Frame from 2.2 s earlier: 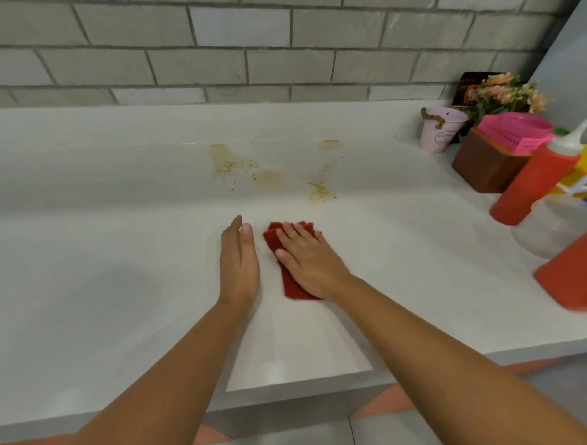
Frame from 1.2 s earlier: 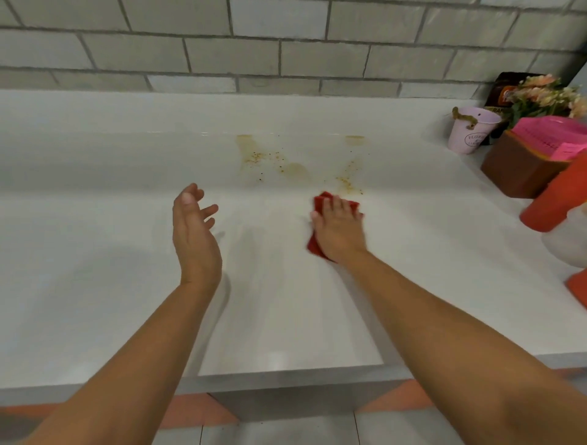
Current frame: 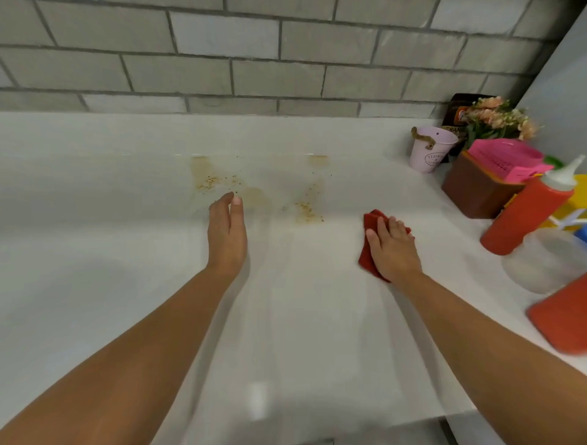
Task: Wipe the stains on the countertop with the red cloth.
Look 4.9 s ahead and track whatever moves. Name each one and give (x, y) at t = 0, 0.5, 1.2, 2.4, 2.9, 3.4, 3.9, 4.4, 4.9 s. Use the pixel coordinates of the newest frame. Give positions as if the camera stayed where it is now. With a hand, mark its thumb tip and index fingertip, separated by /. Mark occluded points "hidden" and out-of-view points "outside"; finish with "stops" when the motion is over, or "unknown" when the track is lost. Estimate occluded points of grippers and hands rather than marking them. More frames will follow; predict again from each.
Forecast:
red cloth: (380, 244) (330, 246) (345, 217) (344, 218) (346, 231) (327, 222) (323, 185) (330, 178) (345, 172)
left hand: (233, 197)/(230, 188) (239, 206)/(228, 195) (241, 204)/(232, 195) (244, 204)/(235, 195) (234, 195)/(224, 187) (227, 188)/(212, 182) stops
right hand: (371, 231)/(383, 218) (318, 232)/(324, 213) (330, 204)/(340, 194) (331, 205)/(343, 193) (332, 224)/(334, 211) (312, 215)/(317, 197) (309, 176)/(318, 169) (317, 169)/(326, 162) (342, 163)/(346, 161)

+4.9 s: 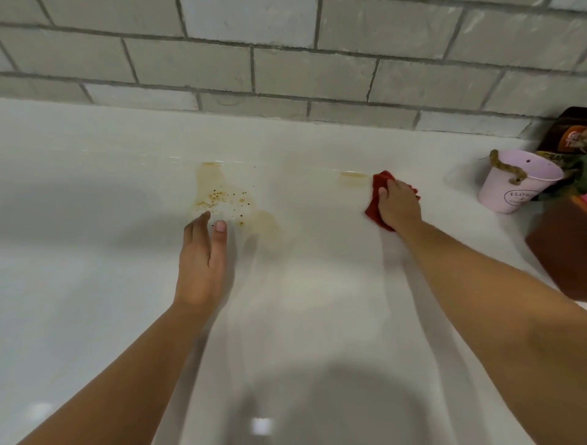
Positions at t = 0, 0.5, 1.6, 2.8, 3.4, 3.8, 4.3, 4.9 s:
red cloth: (387, 199) (372, 195) (382, 169) (303, 183) (281, 248) (224, 267) (232, 246) (161, 295)
left hand: (216, 219)/(210, 207) (219, 222)/(211, 207) (225, 219)/(216, 209) (219, 219)/(211, 207) (204, 218)/(200, 205) (122, 227)/(123, 212) (102, 236)/(116, 224) (87, 235)/(111, 223)
right hand: (384, 189)/(391, 184) (363, 185)/(369, 175) (376, 159)/(389, 143) (298, 182)/(299, 174) (283, 253)/(277, 236) (221, 276)/(223, 253) (235, 256)/(236, 235) (161, 302)/(166, 275)

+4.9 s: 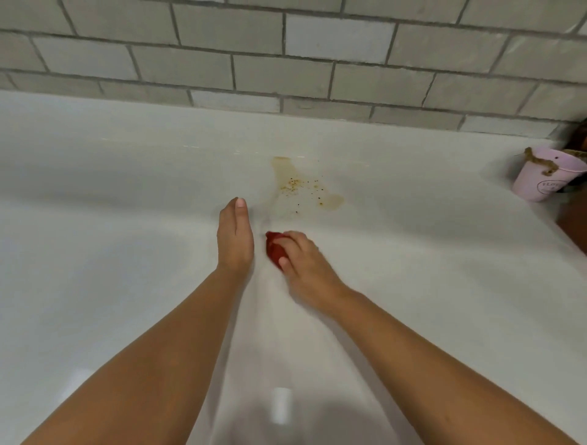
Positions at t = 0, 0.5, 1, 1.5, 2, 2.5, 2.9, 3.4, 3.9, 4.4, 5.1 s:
red cloth: (280, 250) (346, 197) (349, 192) (348, 189) (337, 186) (347, 188) (299, 204) (294, 203) (286, 206) (280, 203) (338, 181)
left hand: (236, 200)/(239, 195) (237, 200)/(238, 195) (229, 181)/(228, 181) (232, 182)/(232, 181) stops
right hand: (283, 254)/(279, 237) (345, 197)/(346, 187) (347, 194)/(352, 186) (348, 192)/(351, 182) (340, 187)/(341, 181) (349, 186)/(350, 181) (302, 202)/(299, 194) (297, 200)/(292, 191) (289, 203)/(285, 197) (282, 199)/(281, 192) (336, 180)/(342, 178)

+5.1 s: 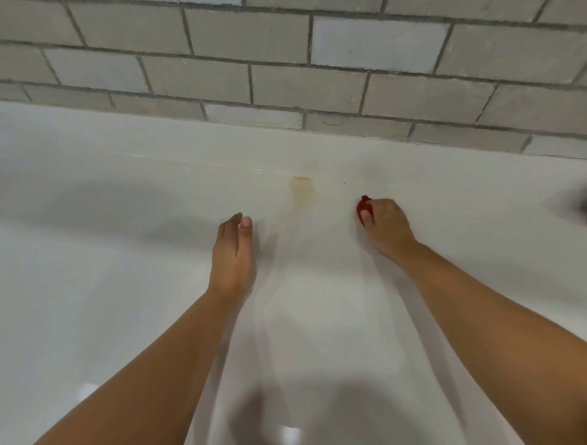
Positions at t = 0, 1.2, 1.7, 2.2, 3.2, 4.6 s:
red cloth: (367, 210) (359, 194) (359, 201) (387, 186) (326, 185) (318, 169)
left hand: (242, 218)/(240, 211) (226, 189)/(228, 186) stops
right hand: (365, 210)/(372, 206) (356, 196)/(358, 187) (359, 200)/(359, 194) (388, 189)/(394, 183) (325, 186)/(324, 176) (323, 173)/(329, 159)

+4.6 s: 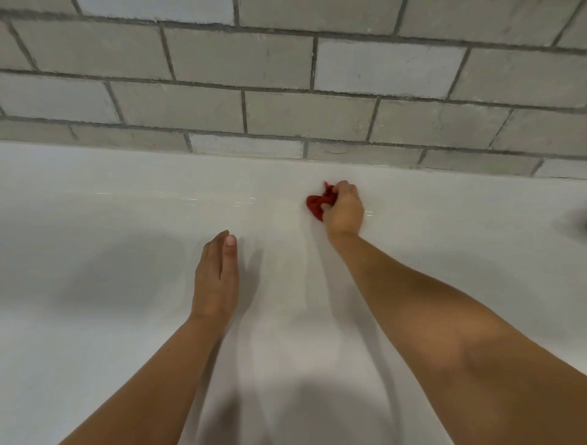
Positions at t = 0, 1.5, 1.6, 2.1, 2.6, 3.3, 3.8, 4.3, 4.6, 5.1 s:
red cloth: (323, 202) (264, 301) (269, 328) (249, 295) (174, 379) (168, 355) (108, 291) (144, 253) (162, 212) (229, 204)
left hand: (227, 237)/(228, 227) (202, 233)/(214, 225) (216, 233)/(232, 223) (261, 292)/(238, 280) (175, 377)/(157, 343) (167, 355)/(159, 338) (105, 287)/(92, 274) (141, 251)/(134, 235) (162, 215)/(151, 210) (228, 204)/(217, 195)
right hand: (329, 206)/(334, 190) (268, 294)/(264, 271) (280, 311)/(270, 288) (403, 334)/(396, 310) (392, 346)/(398, 316) (372, 348)/(399, 315) (319, 271)/(342, 266) (317, 261)/(340, 251) (314, 267)/(339, 259) (314, 258)/(344, 256)

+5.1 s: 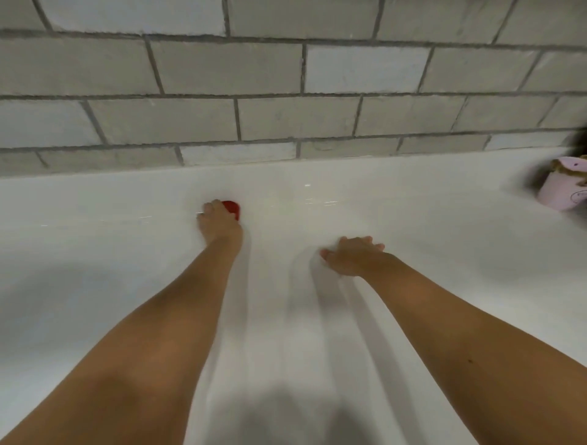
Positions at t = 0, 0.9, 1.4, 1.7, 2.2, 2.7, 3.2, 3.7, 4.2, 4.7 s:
red cloth: (227, 212) (347, 357) (142, 279) outside (128, 322) outside outside outside outside outside
left hand: (227, 212)/(213, 205) (343, 357)/(342, 317) (149, 283)/(144, 272) outside/(412, 410) (126, 329)/(98, 322) outside outside outside outside outside
right hand: (323, 250)/(346, 243) (359, 261)/(364, 244) (364, 289)/(376, 276) (368, 291)/(381, 271) (578, 406)/(577, 370) outside outside outside outside outside

